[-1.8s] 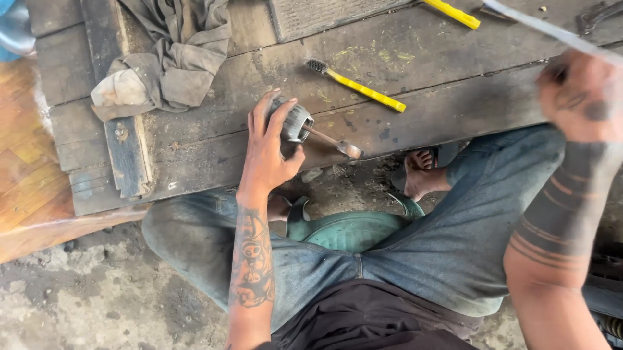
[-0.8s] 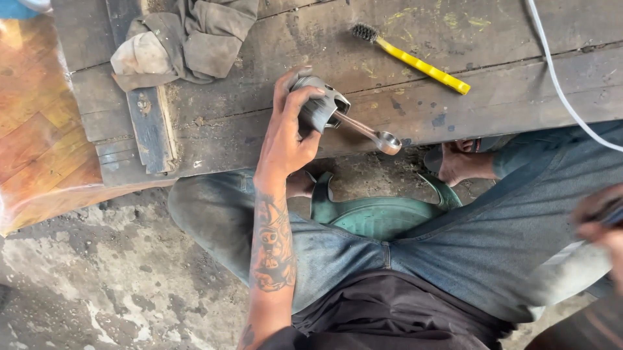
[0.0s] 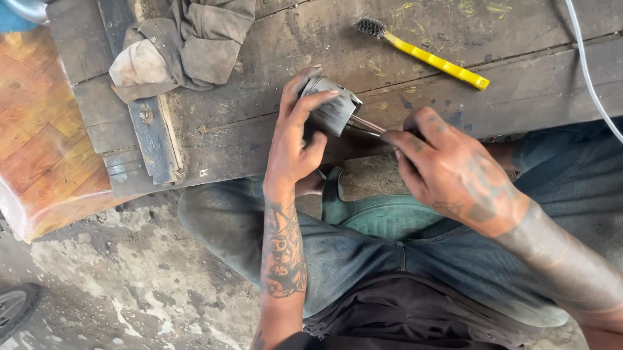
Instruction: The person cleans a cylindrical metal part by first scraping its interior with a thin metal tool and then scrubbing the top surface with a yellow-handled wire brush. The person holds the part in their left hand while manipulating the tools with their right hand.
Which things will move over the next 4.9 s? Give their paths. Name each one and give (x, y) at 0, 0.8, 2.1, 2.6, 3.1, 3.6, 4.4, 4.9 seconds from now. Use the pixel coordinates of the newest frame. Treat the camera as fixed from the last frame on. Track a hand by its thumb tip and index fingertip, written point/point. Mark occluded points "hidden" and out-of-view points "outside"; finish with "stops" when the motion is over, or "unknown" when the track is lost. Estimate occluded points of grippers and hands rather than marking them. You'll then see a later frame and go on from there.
metal piston with connecting rod: (336, 110) (333, 112) (335, 117) (333, 120) stops
thin black-handled screwdriver: (387, 138) (393, 161) (373, 167) hidden hidden hidden hidden hidden
left hand: (312, 135)/(336, 96) (317, 124)/(329, 102) (325, 119)/(331, 98) (322, 121)/(325, 105) stops
right hand: (403, 155)/(389, 133) (416, 189)/(397, 149) (383, 174)/(377, 150) (364, 172)/(364, 162) (355, 166)/(351, 159) (361, 168)/(355, 155) (364, 172)/(357, 161) (356, 173)/(354, 162)

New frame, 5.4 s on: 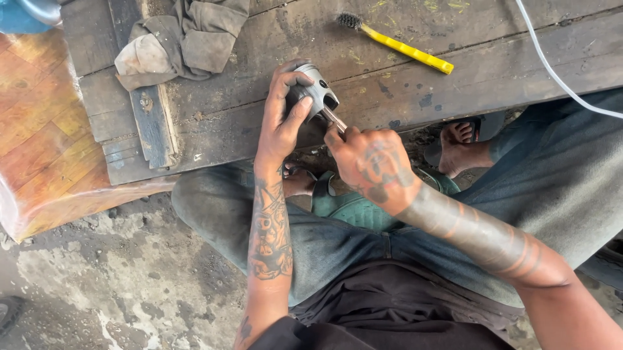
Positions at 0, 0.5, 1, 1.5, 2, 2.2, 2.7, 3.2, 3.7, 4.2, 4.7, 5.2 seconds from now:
metal piston with connecting rod: (317, 95) (319, 93) (325, 89) (329, 83) stops
left hand: (307, 97)/(311, 85) (308, 97)/(311, 83) (318, 82)/(322, 56) (323, 80)/(312, 49) (323, 83)/(313, 38) (327, 84)/(311, 37) (329, 86)/(315, 40) (331, 85)/(316, 40) (327, 85)/(317, 44) stops
right hand: (346, 147)/(335, 130) (349, 151)/(336, 133) (394, 130)/(385, 111) (382, 114)/(372, 98) (382, 108)/(371, 97) (381, 113)/(368, 106) (378, 114)/(366, 104) (389, 113)/(372, 108) (380, 117)/(372, 100) (388, 117)/(373, 103) (389, 118)/(373, 103) (392, 125)/(372, 110)

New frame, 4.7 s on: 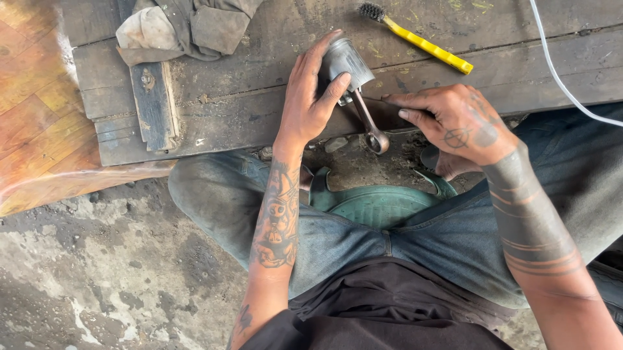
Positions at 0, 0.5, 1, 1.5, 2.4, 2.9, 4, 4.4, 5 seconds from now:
metal piston with connecting rod: (350, 71) (350, 73) (349, 74) (348, 74) (339, 82) (341, 83) (341, 83) (340, 79) (350, 76)
thin black-handled screwdriver: (399, 104) (389, 111) (379, 113) (400, 107) (353, 124) (357, 121) (353, 117) (362, 120) (429, 91)
left hand: (346, 76)/(338, 35) (350, 78)/(337, 35) (354, 79)/(338, 37) (350, 79)/(338, 41) (334, 87)/(327, 53) (337, 89)/(327, 53) (333, 90)/(326, 56) (332, 87)/(326, 51) (363, 89)/(322, 50)
right hand: (405, 114)/(389, 98) (407, 121)/(388, 105) (394, 124)/(375, 101) (404, 118)/(392, 101) (367, 144)/(360, 120) (380, 142)/(361, 117) (370, 140)/(356, 117) (373, 138)/(355, 114) (434, 106)/(437, 95)

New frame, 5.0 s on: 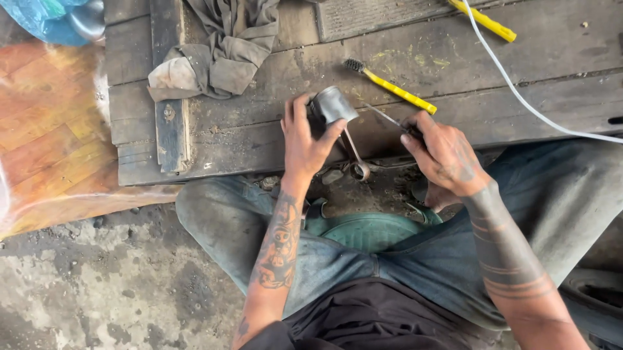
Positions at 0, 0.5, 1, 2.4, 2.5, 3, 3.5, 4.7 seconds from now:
metal piston with connecting rod: (337, 113) (325, 115) (323, 116) (328, 115) (328, 113) (330, 115) (334, 113) (338, 113)
thin black-handled screwdriver: (401, 125) (403, 118) (378, 126) (386, 133) (387, 135) (377, 136) (372, 131) (376, 129)
left hand: (347, 123)/(314, 93) (323, 130)/(311, 89) (329, 130)/(318, 93) (325, 128)/(323, 92) (325, 129)/(323, 93) (308, 141)/(321, 94) (325, 138)/(324, 89) (326, 139)/(328, 94)
right hand: (406, 138)/(408, 129) (408, 129)/(409, 121) (389, 131)/(379, 124) (394, 135)/(386, 128) (396, 136)/(388, 130) (385, 136)/(376, 130) (377, 131)/(370, 126) (382, 132)/(373, 128)

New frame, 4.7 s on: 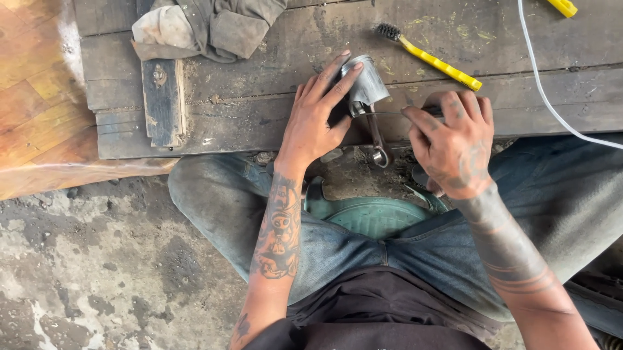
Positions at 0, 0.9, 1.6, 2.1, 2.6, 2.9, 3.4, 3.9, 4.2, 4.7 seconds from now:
metal piston with connecting rod: (367, 89) (370, 95) (373, 96) (367, 102) (341, 106) (334, 107) (381, 129) (377, 134) (379, 131) (373, 131)
thin black-handled screwdriver: (411, 112) (411, 151) (443, 110) (449, 99) (448, 99) (446, 99) (459, 96) (441, 120) (440, 117) (446, 122)
left hand: (347, 119)/(360, 65) (360, 117)/(366, 81) (382, 123)/(359, 73) (377, 115)/(360, 75) (363, 116)/(340, 98) (354, 116)/(312, 77) (384, 157)/(383, 101) (381, 158)/(382, 106) (386, 157)/(384, 100) (383, 159)/(379, 103)
right hand: (418, 116)/(408, 110) (411, 149)/(406, 143) (453, 111)/(451, 110) (453, 97)/(451, 95) (453, 97)/(451, 96) (449, 97)/(450, 96) (465, 93)/(457, 95) (443, 116)/(441, 118) (441, 118)/(441, 114) (445, 121)/(444, 121)

